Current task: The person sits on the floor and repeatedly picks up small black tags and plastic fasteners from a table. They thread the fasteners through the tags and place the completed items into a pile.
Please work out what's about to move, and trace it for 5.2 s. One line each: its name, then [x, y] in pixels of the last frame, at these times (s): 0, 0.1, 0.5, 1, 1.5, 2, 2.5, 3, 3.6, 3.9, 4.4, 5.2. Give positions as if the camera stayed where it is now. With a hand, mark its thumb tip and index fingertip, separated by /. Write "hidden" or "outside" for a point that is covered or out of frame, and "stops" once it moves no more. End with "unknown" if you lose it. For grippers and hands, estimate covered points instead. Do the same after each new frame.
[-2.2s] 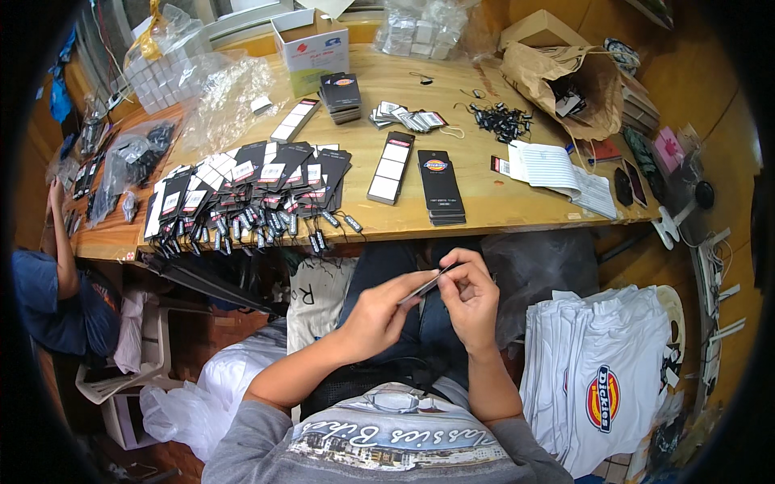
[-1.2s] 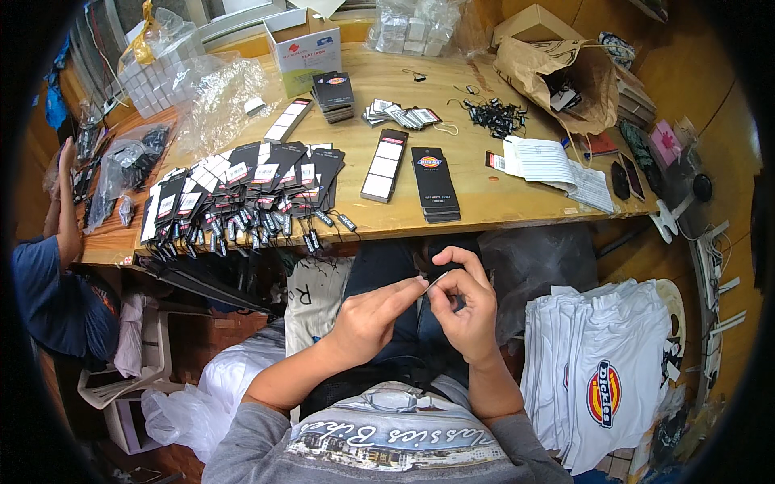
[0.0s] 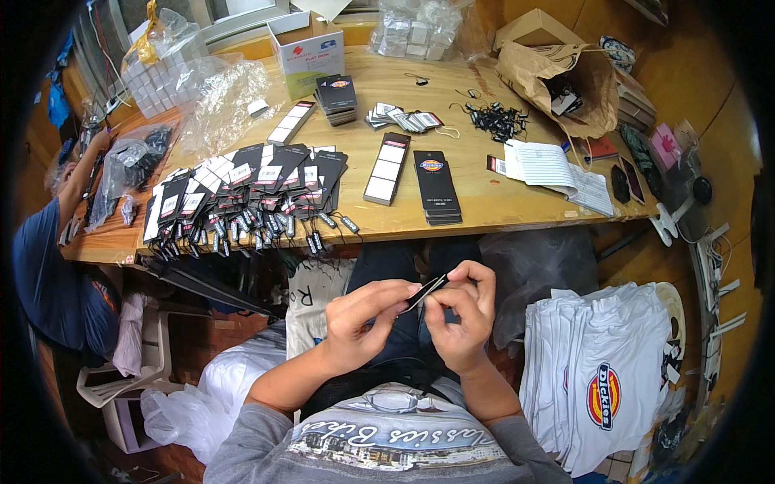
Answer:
bundle of hang tags with string fastener: [424, 293] [424, 293] [414, 298] [423, 297] [401, 313] [408, 294] [417, 296] [411, 306] [408, 309] [389, 335] [364, 369] [321, 172]
left hand: [399, 304]/[411, 290] [398, 304]/[412, 291] [399, 305]/[408, 289] [403, 317]/[418, 307] [399, 305]/[401, 301] [345, 262]/[352, 263] [402, 284]/[408, 273] [421, 296]/[415, 272] [419, 298]/[418, 261] [419, 306]/[421, 267] [377, 355]/[421, 336] [360, 164]/[374, 147]
right hand: [426, 297]/[435, 297] [426, 297]/[434, 297] [423, 300]/[432, 293] [426, 302]/[433, 296] [403, 315]/[414, 307] [436, 306]/[432, 296] [454, 285]/[449, 280] [442, 284]/[437, 281] [439, 288]/[434, 286] [429, 298]/[426, 296] [406, 295]/[403, 292] [417, 227]/[417, 199]

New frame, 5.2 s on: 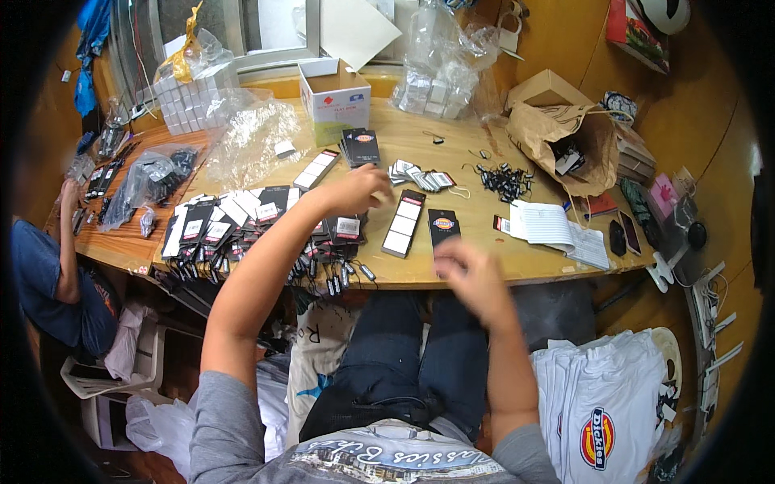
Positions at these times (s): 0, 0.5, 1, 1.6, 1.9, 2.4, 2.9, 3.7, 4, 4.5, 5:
black Dickies hang tag: [444, 230] [449, 233] [450, 211] [427, 258] [456, 281] [434, 284] [429, 289] [468, 315] [452, 329] [446, 339] [440, 338]
long white-panelled tag: [403, 223] [407, 222] [435, 182] [431, 305] [457, 317] [447, 328] [437, 334] [446, 362] [419, 372] [412, 377] [407, 376]
small barcode tag with red top: [503, 224] hidden hidden [485, 264] [483, 260] [435, 275] [431, 281] [472, 308] [459, 323] [448, 335] [446, 335]
black string fastener: hidden hidden hidden hidden hidden hidden [519, 182] [468, 257] [443, 265] [448, 279] [441, 280]
left hand: [381, 216]/[395, 202] [405, 228]/[415, 181] [442, 196]/[438, 186] [418, 241]/[415, 231] [449, 274]/[452, 261] [420, 272]/[424, 261] [417, 275]/[424, 267] [465, 295]/[475, 289] [458, 308]/[468, 299] [445, 328]/[453, 316] [442, 332]/[448, 313]
right hand: [430, 279]/[432, 254] [454, 244]/[448, 200] [463, 181]/[462, 173] [486, 288]/[485, 271] [486, 283]/[490, 271] [501, 200]/[512, 203] [526, 163]/[524, 166] [476, 247]/[475, 247] [464, 270]/[457, 270] [457, 285]/[456, 286] [452, 286]/[452, 286]

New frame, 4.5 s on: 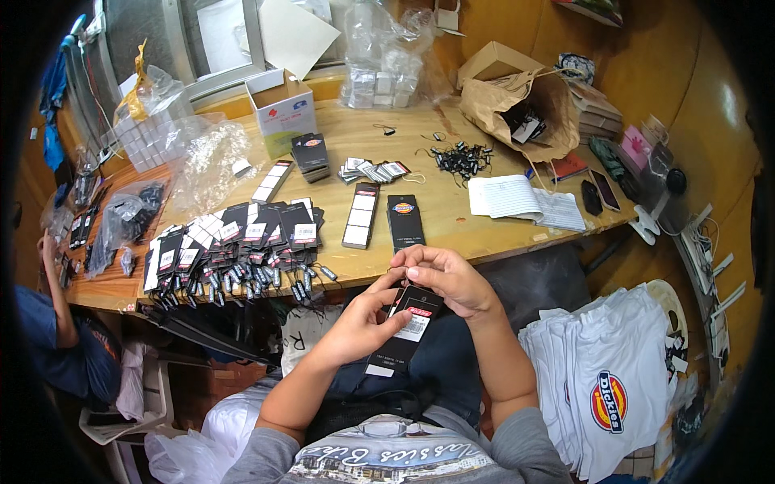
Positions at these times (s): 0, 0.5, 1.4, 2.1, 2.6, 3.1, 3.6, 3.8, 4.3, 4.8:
black Dickies hang tag: [407, 328] [399, 328] [367, 323] [366, 348] [345, 343] [365, 351] [371, 340] [381, 330] [374, 322] [391, 324]
long white-panelled tag: [380, 370] [374, 370] [353, 376] [342, 401] [335, 397] [361, 400] [367, 382] [376, 369] hidden hidden
small barcode tag with red top: [413, 323] [409, 324] [372, 307] [373, 336] [348, 330] [368, 340] [375, 333] [382, 323] [397, 319] [402, 322]
black string fastener: [401, 267] [393, 269] [398, 308] [397, 326] [396, 338] [458, 311] [464, 312] [412, 315] hidden hidden
left hand: [409, 316]/[416, 304] [405, 321]/[409, 301] [361, 296]/[375, 282] [361, 320]/[387, 301] [338, 319]/[357, 298] [357, 330]/[367, 321] [371, 326]/[374, 306] [376, 319]/[381, 305] [388, 325]/[376, 307] [387, 335]/[396, 315]
right hand: [411, 272]/[411, 273] [405, 274]/[407, 274] [408, 301]/[396, 301] [393, 329]/[391, 313] [409, 343]/[402, 339] [474, 309]/[475, 304] [477, 302]/[472, 292] [422, 320]/[418, 311] [406, 325]/[408, 322] [412, 320]/[415, 319]

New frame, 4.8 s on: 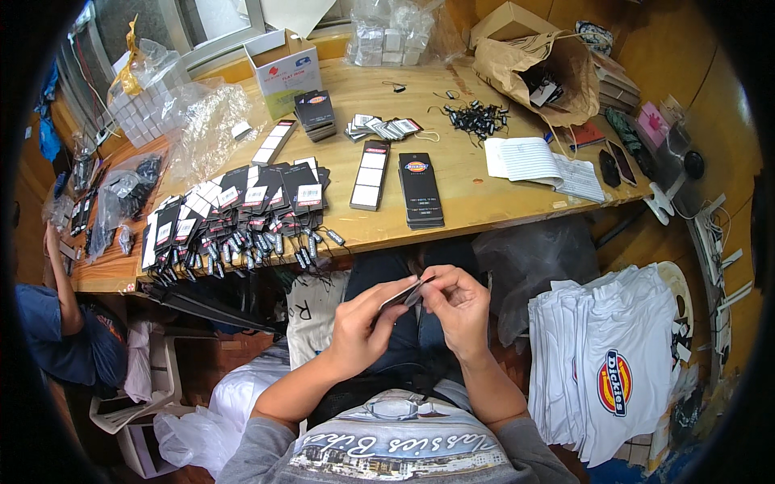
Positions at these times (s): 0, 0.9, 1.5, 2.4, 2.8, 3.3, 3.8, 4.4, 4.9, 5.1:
black Dickies hang tag: [403, 294] [413, 297] [411, 301] [397, 329] [386, 337] [400, 315] [399, 288] [401, 311] [404, 322] [393, 331]
long white-panelled tag: hidden hidden hidden [369, 343] [375, 336] [382, 328] hidden hidden hidden hidden
small barcode tag with red top: [415, 292] hidden hidden hidden hidden [403, 306] hidden hidden hidden hidden
black string fastener: hidden hidden hidden hidden hidden hidden [421, 293] [424, 300] [421, 305] [418, 318]
left hand: [399, 306]/[410, 284] [393, 313]/[407, 289] [391, 309]/[400, 295] [398, 330]/[400, 314] [401, 312]/[401, 308] [338, 274]/[343, 271] [369, 280]/[379, 269] [408, 304]/[398, 278] [411, 310]/[394, 266] [410, 324]/[393, 265]
right hand: [426, 290]/[429, 288] [422, 297]/[433, 292] [415, 312]/[424, 310] [402, 329]/[413, 321] [404, 324]/[418, 302] [413, 310]/[418, 286] [429, 298]/[427, 283] [436, 287]/[429, 292] [427, 295]/[422, 301] [418, 303]/[414, 311]

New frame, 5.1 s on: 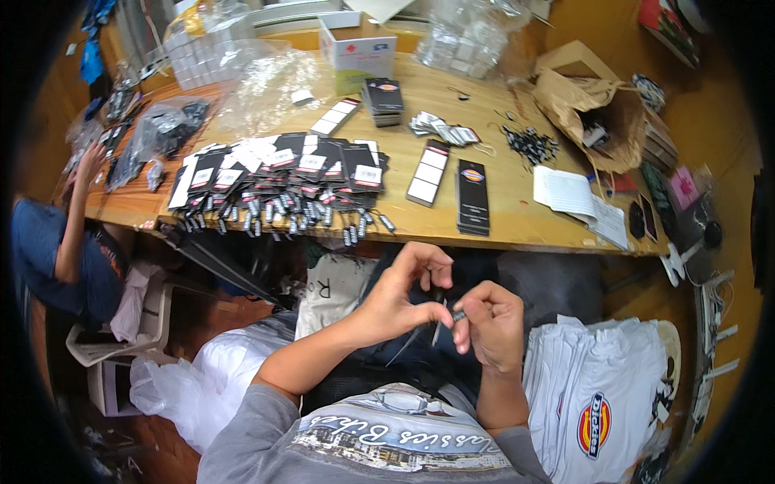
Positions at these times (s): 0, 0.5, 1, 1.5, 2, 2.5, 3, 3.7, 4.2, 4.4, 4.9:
black Dickies hang tag: [430, 324] [372, 246] [283, 163] [308, 155] stops
black string fastener: [459, 316] [412, 252] hidden hidden hidden hidden hidden hidden hidden hidden hidden
black Dickies hang tag: [472, 194] [472, 194] [472, 194] [471, 195] [482, 166] [426, 132] [421, 163] [439, 208] [445, 256] [462, 233] [473, 228]
long white-panelled tag: [427, 172] [427, 172] [427, 172] [429, 176] [441, 152] [429, 181] [416, 213] [424, 261] [423, 302] [441, 277] [458, 278]
small barcode tag with red top: hidden hidden hidden hidden hidden [465, 137] [473, 122] [451, 188] [460, 234] [475, 215] [486, 204]
left hand: [453, 319]/[448, 261] [356, 248]/[360, 231] [272, 169]/[296, 159] [424, 190]/[436, 141] [442, 135]/[436, 114] [425, 117]/[420, 108] [420, 142]/[417, 136] [437, 186]/[437, 173] [449, 231]/[450, 218] [468, 212]/[469, 205] [474, 202]/[482, 195]
right hand: [463, 301]/[456, 308] [430, 268]/[429, 256] [379, 248]/[375, 228] [477, 205]/[473, 159] [484, 150]/[491, 134] [466, 127]/[487, 130] [480, 117]/[482, 118] [488, 168]/[509, 158] [535, 215]/[533, 198] [547, 183]/[541, 174] [542, 136]/[542, 129]

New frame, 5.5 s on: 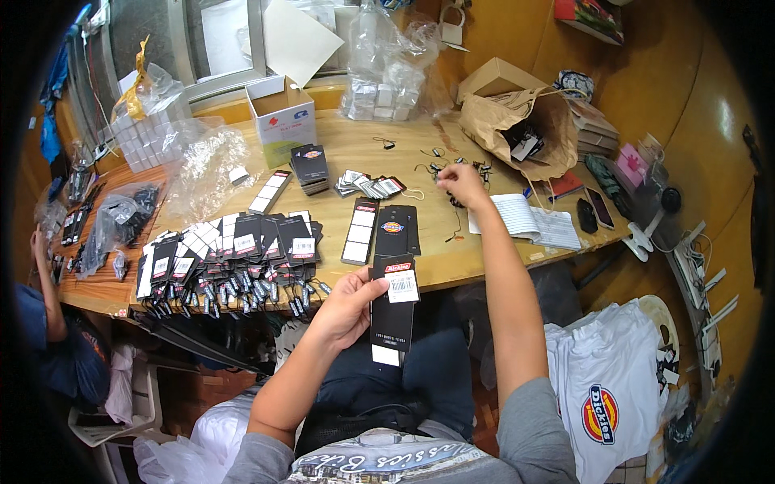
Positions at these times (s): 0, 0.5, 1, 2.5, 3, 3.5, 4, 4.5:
black Dickies hang tag: [392, 305] [418, 299] [403, 353] [382, 345] [379, 338] [381, 330] [398, 332] [400, 336]
long white-panelled tag: [386, 355] [399, 337] [380, 379] [377, 377] hidden hidden hidden hidden
small barcode tag with red top: [401, 282] [430, 285] [415, 343] [396, 334] [400, 331] [405, 330] stops
black string fastener: [441, 183] [430, 248] [438, 307] hidden hidden hidden hidden hidden
left hand: [388, 281]/[398, 270] [415, 285]/[426, 273] [406, 340]/[414, 330] [384, 335]/[376, 324] [385, 342]/[384, 324] [379, 345]/[385, 320] [381, 348]/[388, 325] [375, 347]/[397, 323]
right hand: [439, 187]/[439, 180] [441, 244]/[432, 235] [451, 292]/[439, 291] [414, 333]/[418, 332] [408, 332]/[413, 333] [413, 328]/[418, 327] [406, 338]/[413, 336] [409, 334]/[416, 333]

